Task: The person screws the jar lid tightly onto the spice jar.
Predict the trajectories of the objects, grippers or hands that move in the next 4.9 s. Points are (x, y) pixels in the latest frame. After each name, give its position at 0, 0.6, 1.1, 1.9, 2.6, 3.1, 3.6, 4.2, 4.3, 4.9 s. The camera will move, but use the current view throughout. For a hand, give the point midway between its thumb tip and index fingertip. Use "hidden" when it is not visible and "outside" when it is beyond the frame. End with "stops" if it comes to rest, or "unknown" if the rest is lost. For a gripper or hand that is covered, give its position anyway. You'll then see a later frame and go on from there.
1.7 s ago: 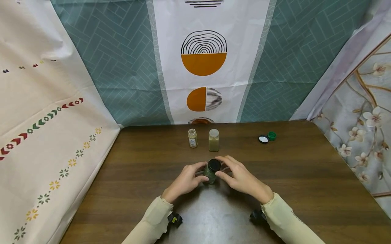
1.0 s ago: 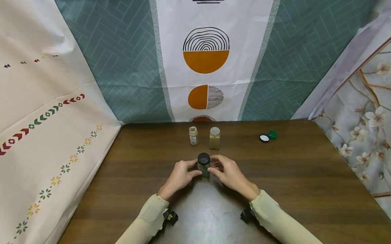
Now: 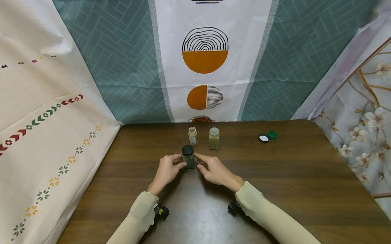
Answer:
green herb jar with black lid: (189, 157) (182, 151) (175, 147) (166, 145) (162, 145) stops
left hand: (184, 159) (177, 153) (170, 149) (159, 147) (155, 153) (170, 160) (180, 148) stops
right hand: (193, 159) (186, 154) (179, 151) (171, 150) (173, 151) (186, 141) (190, 128) (191, 129) (191, 129) (190, 133)

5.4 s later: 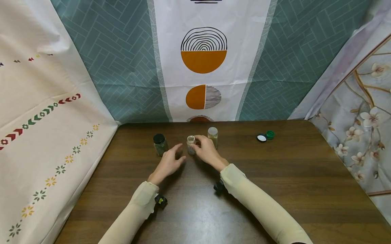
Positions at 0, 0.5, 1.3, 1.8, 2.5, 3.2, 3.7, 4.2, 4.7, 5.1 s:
small white-labeled spice jar: (191, 145) (194, 153) (201, 160) (204, 163) (207, 166) (210, 170) stops
left hand: (182, 150) (191, 155) (200, 164) (202, 167) (205, 171) (208, 175) stops
right hand: (189, 141) (193, 150) (199, 157) (202, 161) (205, 165) (208, 168) (221, 159) (252, 143) (270, 129) (270, 129)

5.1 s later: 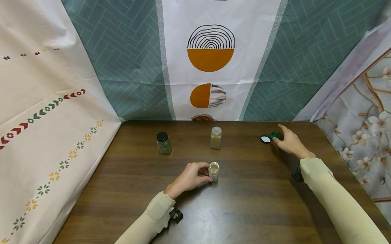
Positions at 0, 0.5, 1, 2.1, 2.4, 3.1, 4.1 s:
green screw lid: (274, 136) (274, 136) (275, 135) (277, 136) (278, 136) (275, 140) (261, 147)
right hand: (275, 131) (274, 133) (274, 134) (275, 134) (276, 135) (273, 139) (258, 147)

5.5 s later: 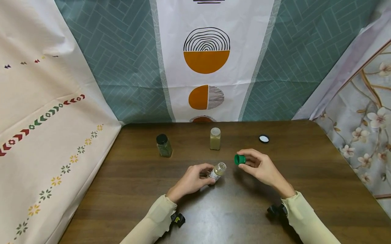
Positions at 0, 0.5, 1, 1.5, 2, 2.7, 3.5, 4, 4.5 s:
green screw lid: (239, 159) (236, 163) (232, 165) (228, 168) (225, 169) stops
right hand: (238, 160) (234, 164) (230, 166) (227, 167) (226, 168) stops

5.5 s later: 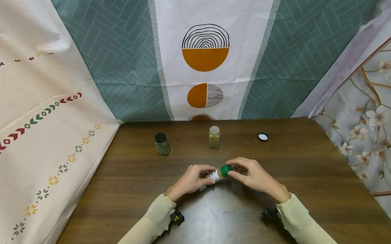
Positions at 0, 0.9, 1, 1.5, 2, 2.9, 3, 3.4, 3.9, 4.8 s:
small white-labeled spice jar: (216, 175) (216, 176) (216, 176) (217, 177) (216, 176) (216, 177) (214, 175) (209, 169) (202, 163) (191, 149)
green screw lid: (226, 170) (226, 172) (225, 172) (226, 173) (227, 173) (226, 176) (223, 172) (212, 160) (201, 155) (190, 141)
left hand: (215, 176) (214, 177) (214, 177) (214, 178) (214, 179) (212, 180) (212, 179) (207, 170) (198, 163) (187, 150)
right hand: (226, 170) (226, 171) (226, 171) (227, 170) (226, 173) (224, 176) (222, 173) (210, 161) (201, 156) (190, 142)

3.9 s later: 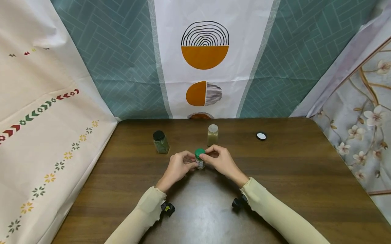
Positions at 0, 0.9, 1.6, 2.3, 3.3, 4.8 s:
small white-labeled spice jar: (200, 161) (189, 147) (182, 142) stops
green screw lid: (200, 153) (188, 140) (181, 135) stops
square jar of pale spice: (213, 135) (213, 135) (213, 135) (213, 135) (213, 135) (216, 143)
left hand: (196, 162) (185, 149) (178, 147) (187, 153) (204, 138) (210, 144)
right hand: (200, 155) (188, 140) (183, 137) (191, 137) (225, 121) (217, 138)

